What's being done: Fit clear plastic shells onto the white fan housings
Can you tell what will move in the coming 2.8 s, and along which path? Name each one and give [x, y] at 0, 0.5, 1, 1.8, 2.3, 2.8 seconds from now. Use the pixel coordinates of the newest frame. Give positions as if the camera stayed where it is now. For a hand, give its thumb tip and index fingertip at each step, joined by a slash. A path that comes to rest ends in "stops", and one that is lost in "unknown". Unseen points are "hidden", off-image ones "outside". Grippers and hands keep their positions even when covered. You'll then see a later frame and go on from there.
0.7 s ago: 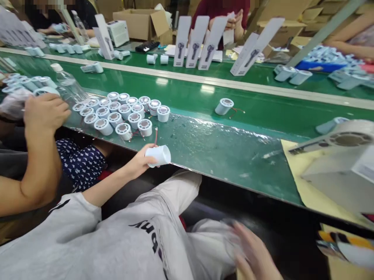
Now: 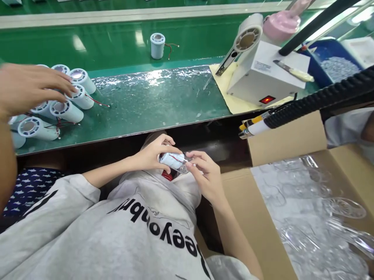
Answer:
white fan housing with wires: [172, 161] [177, 163] [178, 168] [180, 171] [179, 166] [180, 171]
clear plastic shell: [184, 164] [186, 167] [188, 170] [188, 173] [186, 168] [185, 172]
left hand: [175, 175]/[182, 155] [174, 177]/[186, 152] [172, 184]/[190, 158] [170, 186]/[189, 161] [175, 179]/[187, 153] [168, 187]/[189, 160]
right hand: [186, 162]/[185, 170] [181, 176]/[183, 164] [187, 176]/[188, 162] [194, 157]/[185, 169] [185, 173]/[190, 162] [185, 184]/[184, 161]

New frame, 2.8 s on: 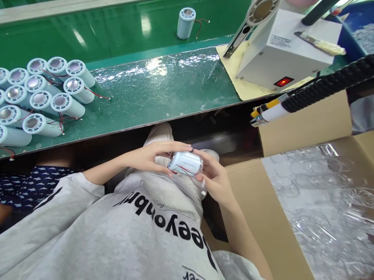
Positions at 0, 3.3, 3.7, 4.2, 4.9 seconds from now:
white fan housing with wires: [185, 163] [171, 27] stops
white fan housing with wires: hidden [84, 124] [160, 149] [173, 149] [181, 154]
clear plastic shell: [191, 164] [170, 29] stops
clear plastic shell: hidden [172, 189] [184, 142] [186, 154] [193, 157]
left hand: [173, 179]/[195, 151] [91, 136]/[81, 114] [164, 139]/[170, 142] [181, 160]/[183, 140] [177, 168]/[190, 144]
right hand: [191, 176]/[189, 153] [175, 184]/[171, 185] [176, 151]/[171, 136] [177, 159]/[181, 161] [184, 168]/[186, 155]

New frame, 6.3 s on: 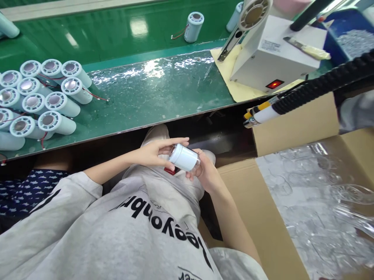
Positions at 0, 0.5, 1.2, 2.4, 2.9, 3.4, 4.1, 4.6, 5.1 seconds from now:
white fan housing with wires: [183, 157] [224, 132] [210, 160] hidden [155, 32] stops
white fan housing with wires: [77, 90] [77, 90] [77, 90] hidden [77, 97] [113, 100] [184, 150] [188, 152] [191, 158]
clear plastic shell: [191, 160] [225, 136] [214, 164] hidden [156, 35] stops
clear plastic shell: hidden hidden hidden hidden hidden [208, 154] [197, 153] [199, 157] [204, 161]
left hand: [175, 172]/[191, 141] [227, 138]/[236, 126] [207, 173]/[217, 149] unknown
right hand: [199, 151]/[187, 155] [235, 131]/[220, 134] [210, 179]/[218, 158] [281, 174]/[286, 174] unknown

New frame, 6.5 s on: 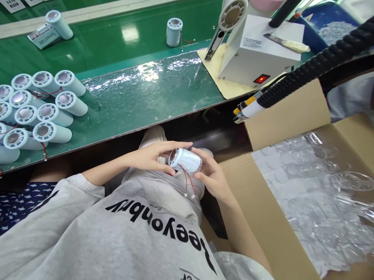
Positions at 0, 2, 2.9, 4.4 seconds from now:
white fan housing with wires: [185, 160] [189, 38] stops
white fan housing with wires: [70, 82] [119, 82] [178, 146] [174, 156]
clear plastic shell: [191, 162] [189, 38] stops
left hand: [176, 176]/[195, 147] [120, 88]/[119, 74] [185, 155]/[188, 143] [178, 161]/[183, 156]

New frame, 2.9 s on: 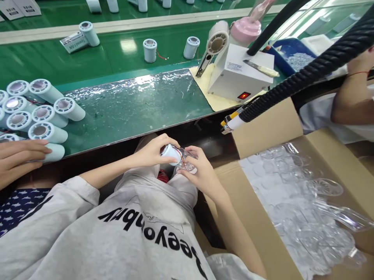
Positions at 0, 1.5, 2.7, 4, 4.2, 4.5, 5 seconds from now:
white fan housing with wires: [172, 154] [168, 163] [176, 165] [176, 171] stops
clear plastic shell: [187, 161] [183, 167] [190, 166] [186, 172] stops
left hand: [178, 162]/[181, 150] [172, 168]/[176, 163] [174, 179]/[184, 159] [169, 188]/[186, 162] [169, 188]/[187, 163] [169, 187]/[187, 164] [169, 186]/[186, 160]
right hand: [180, 166]/[179, 166] [184, 173]/[176, 164] [192, 160]/[186, 173] [187, 176]/[186, 165] [188, 174]/[185, 165] [192, 167]/[185, 170] [192, 160]/[179, 169]

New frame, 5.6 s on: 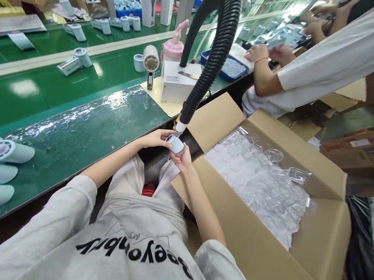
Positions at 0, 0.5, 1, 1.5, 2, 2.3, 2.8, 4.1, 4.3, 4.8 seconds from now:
white fan housing with wires: [175, 144] [164, 167] [169, 153] [168, 143] [165, 173] [159, 184] [157, 190] [125, 110] [160, 168] [156, 195]
clear plastic shell: [178, 147] [169, 169] [171, 156] [170, 146] [169, 175] [164, 185] [160, 191] [128, 110] [163, 168] [158, 195]
left hand: [173, 151]/[180, 136] [159, 181]/[170, 157] [168, 162]/[175, 144] [167, 149]/[171, 135] [159, 185]/[169, 163] [154, 201]/[166, 170] [148, 208]/[163, 170] [133, 118]/[146, 119] [156, 153]/[163, 159] [143, 181]/[154, 190]
right hand: [182, 139]/[170, 146] [175, 154]/[163, 173] [177, 155]/[171, 153] [176, 143]/[170, 144] [175, 176]/[167, 164] [162, 199]/[160, 176] [159, 203]/[157, 182] [240, 179]/[242, 176] [208, 184]/[211, 169] [158, 212]/[163, 186]

